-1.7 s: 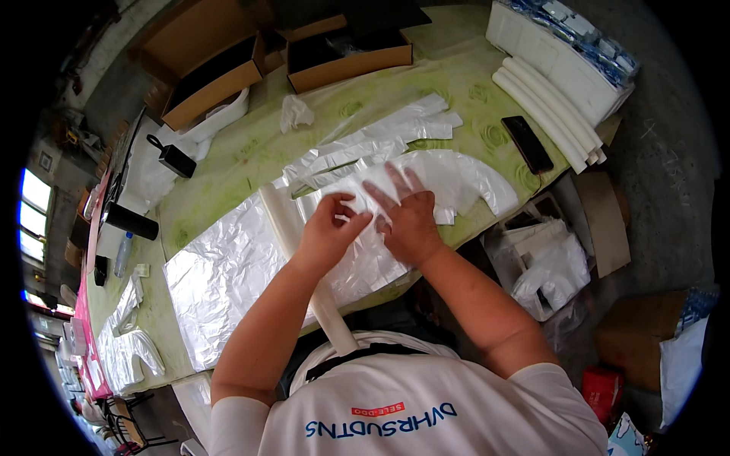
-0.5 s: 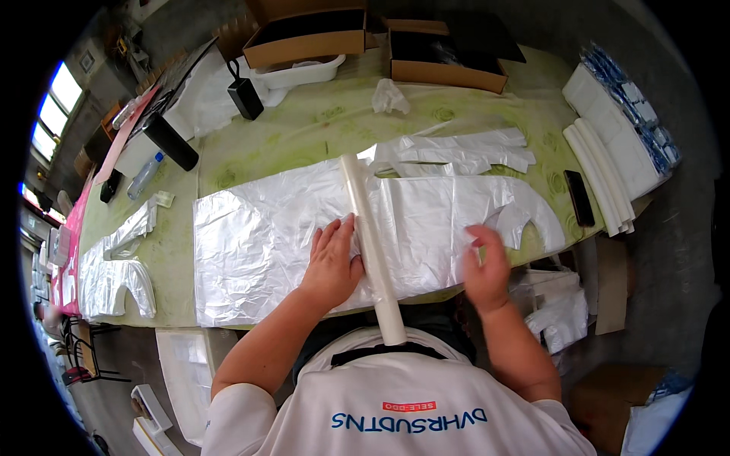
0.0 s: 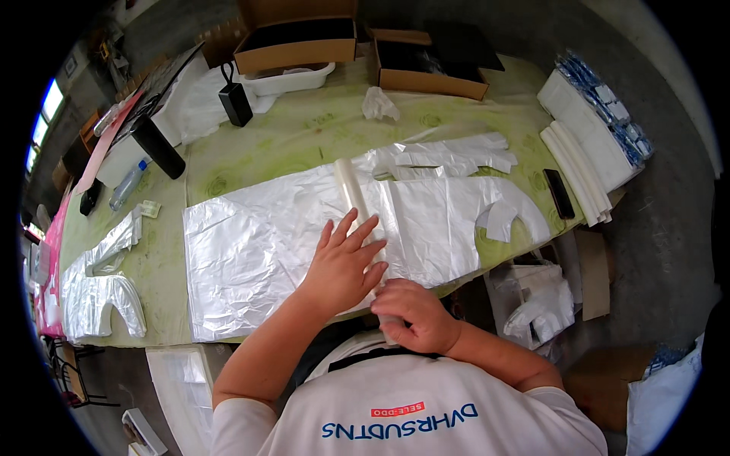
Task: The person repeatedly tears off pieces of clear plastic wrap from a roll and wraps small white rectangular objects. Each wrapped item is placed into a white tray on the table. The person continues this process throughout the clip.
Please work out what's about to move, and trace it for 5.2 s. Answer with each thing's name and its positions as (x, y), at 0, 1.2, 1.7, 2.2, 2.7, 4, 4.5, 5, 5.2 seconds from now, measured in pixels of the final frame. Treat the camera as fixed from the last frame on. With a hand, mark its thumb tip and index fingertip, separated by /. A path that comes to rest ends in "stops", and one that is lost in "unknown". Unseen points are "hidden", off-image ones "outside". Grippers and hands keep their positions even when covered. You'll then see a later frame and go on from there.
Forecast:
white foam tube: (367, 249) (321, 262) (320, 262) (315, 262) (291, 271) (189, 273) (311, 249) (376, 270) (377, 271)
thin translucent plastic sheet: (354, 233) (344, 234) (334, 236) (293, 247) (272, 254) (190, 260) (300, 233) (361, 252) (362, 254)
left hand: (371, 263)/(377, 244) (335, 279)/(339, 246) (333, 276)/(337, 245) (266, 280)/(262, 266) (296, 272)/(301, 263) (198, 283)/(170, 254) (318, 244)/(284, 210) (318, 203)/(310, 196) (320, 203)/(313, 204)
right hand: (386, 325)/(378, 307) (509, 175)/(523, 159) (403, 191)/(402, 171) (305, 302)/(292, 277) (322, 322)/(311, 310) (350, 339)/(341, 332) (345, 332)/(329, 287) (417, 338)/(401, 301) (417, 336)/(401, 300)

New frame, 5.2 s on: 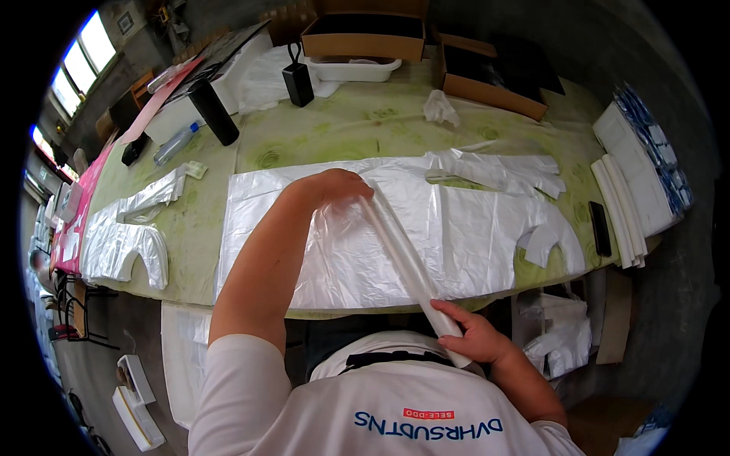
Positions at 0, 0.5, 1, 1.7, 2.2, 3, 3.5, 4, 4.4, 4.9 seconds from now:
white foam tube: (413, 270) (409, 271) (479, 368) (418, 235) (421, 189) (420, 197) stops
thin translucent plastic sheet: (401, 251) (398, 252) (388, 247) (387, 267) (386, 268) (384, 252) (388, 255) (394, 287) (400, 294) (405, 277)
left hand: (369, 193)/(362, 194) (354, 184)/(354, 185) (352, 179)/(348, 171) (371, 327)/(404, 289) (383, 311)/(410, 279) (372, 293)/(353, 242) (391, 281)/(396, 242) (375, 317)/(405, 286) (373, 305)/(396, 290) (380, 285)/(383, 276)
right hand: (439, 342)/(430, 304) (441, 352)/(448, 295) (510, 411)/(512, 389) (478, 266)/(478, 236) (456, 260)/(448, 235) (396, 283)/(397, 277) (397, 269)/(405, 251) (408, 324)/(407, 302) (423, 311)/(413, 296) (414, 292)/(423, 293)

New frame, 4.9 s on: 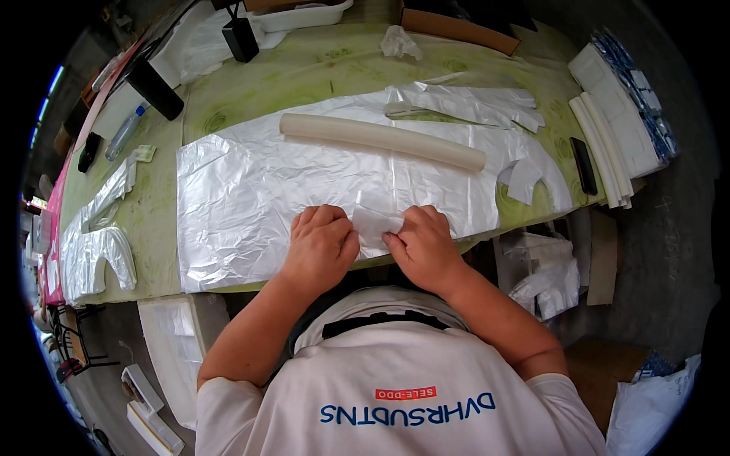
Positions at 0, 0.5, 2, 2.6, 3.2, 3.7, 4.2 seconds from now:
white foam tube: (384, 137) (384, 137) (384, 137) (384, 137) (389, 126) (383, 200) (379, 196)
thin translucent plastic sheet: (375, 227) (376, 226) (208, 292) (166, 319) hidden hidden hidden
left hand: (349, 239)/(351, 229) (380, 262)/(383, 212) (203, 311)/(201, 304) (166, 322)/(163, 313) (167, 284)/(160, 276) (374, 227)/(375, 193) (400, 229)/(404, 191)
right hand: (388, 243)/(398, 242) (388, 233)/(393, 211) (379, 277)/(375, 269) (370, 286)/(366, 284) (472, 156)/(468, 128) (411, 282)/(418, 229) (392, 284)/(400, 234)

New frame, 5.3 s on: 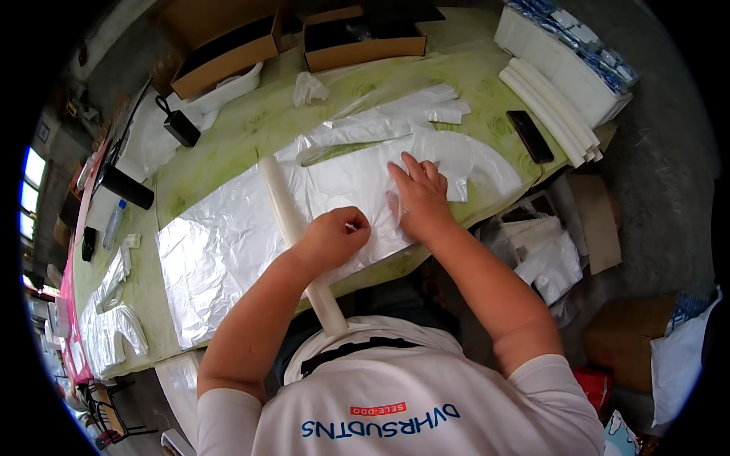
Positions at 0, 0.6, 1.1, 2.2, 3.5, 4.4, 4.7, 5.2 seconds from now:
white foam tube: (297, 242) (297, 242) (297, 242) (297, 242) (297, 242) (283, 247) (276, 258) (261, 263)
thin translucent plastic sheet: (336, 217) (335, 213) (336, 214) (335, 212) (331, 223) (316, 227) (310, 227) (300, 234)
left hand: (366, 231)/(363, 230) (393, 176)/(372, 147) (375, 177)/(358, 145) (392, 204)/(381, 185) (202, 233)/(197, 219) (278, 248)/(270, 210) (288, 234)/(279, 218) (269, 268)/(263, 234)
right hand: (394, 199)/(392, 169) (393, 206)/(390, 189) (392, 205)/(391, 193) (399, 181)/(409, 175) (502, 132)/(510, 121) (314, 321)/(296, 309) (313, 270)/(300, 255) (289, 187)/(300, 159)

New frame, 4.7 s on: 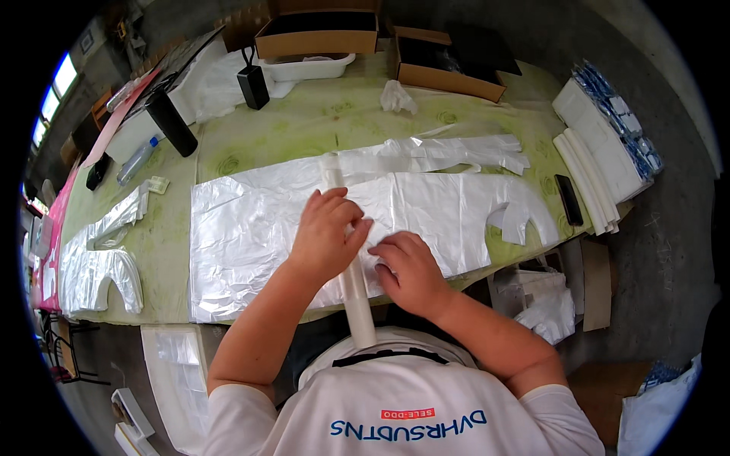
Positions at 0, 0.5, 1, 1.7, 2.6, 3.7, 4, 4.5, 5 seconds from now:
white foam tube: (347, 251) (323, 252) (325, 252) (324, 253) (245, 261) (269, 245) (333, 237) (391, 260) (388, 265)
thin translucent plastic sheet: (348, 228) (333, 229) (340, 228) (305, 233) (241, 244) (261, 223) (324, 223) (379, 246) (375, 251)
left hand: (364, 231)/(359, 212) (327, 258)/(331, 223) (329, 258)/(333, 225) (299, 247)/(297, 224) (233, 279)/(231, 243) (264, 234)/(234, 201) (339, 233)/(320, 197) (316, 199)/(301, 177) (328, 185)/(319, 195)
right hand: (381, 272)/(375, 254) (355, 184)/(368, 161) (488, 180)/(494, 158) (330, 281)/(314, 247) (366, 326)/(355, 319) (347, 330)/(336, 283) (358, 322)/(362, 260) (428, 332)/(422, 278) (421, 330)/(413, 276)

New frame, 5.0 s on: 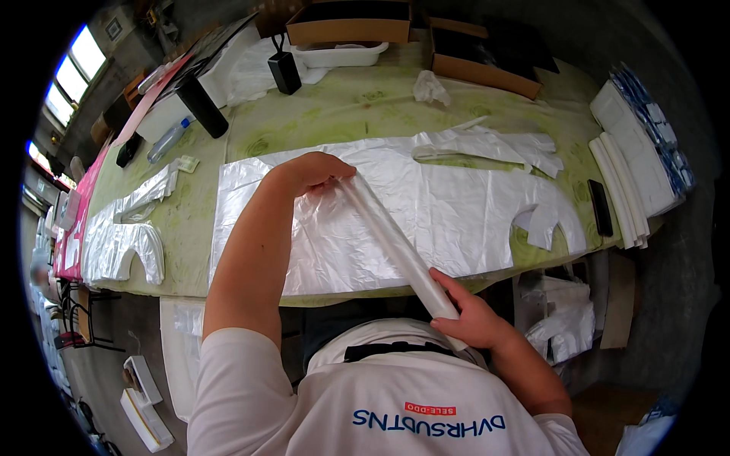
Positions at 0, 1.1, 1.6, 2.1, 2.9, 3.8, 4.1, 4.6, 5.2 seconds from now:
white foam tube: (407, 258) (446, 303) (495, 301) (408, 198) (427, 176) stops
thin translucent plastic sheet: (396, 242) (374, 229) (384, 229) (383, 259) (386, 262) (384, 238) (396, 266) (395, 252) (395, 251)
left hand: (354, 172)/(344, 182) (334, 173)/(329, 173) (367, 199)/(360, 161) (364, 311)/(397, 270) (390, 301)/(397, 251) (395, 291)/(394, 232) (372, 300)/(404, 270) (376, 266)/(375, 242) (402, 277)/(400, 233)
right hand: (434, 327)/(432, 271) (491, 382)/(491, 346) (518, 364)/(525, 334) (473, 221)/(469, 192) (402, 291)/(398, 278) (398, 267)/(407, 238) (424, 287)/(416, 266) (411, 265)/(419, 263) (410, 248)/(416, 243)

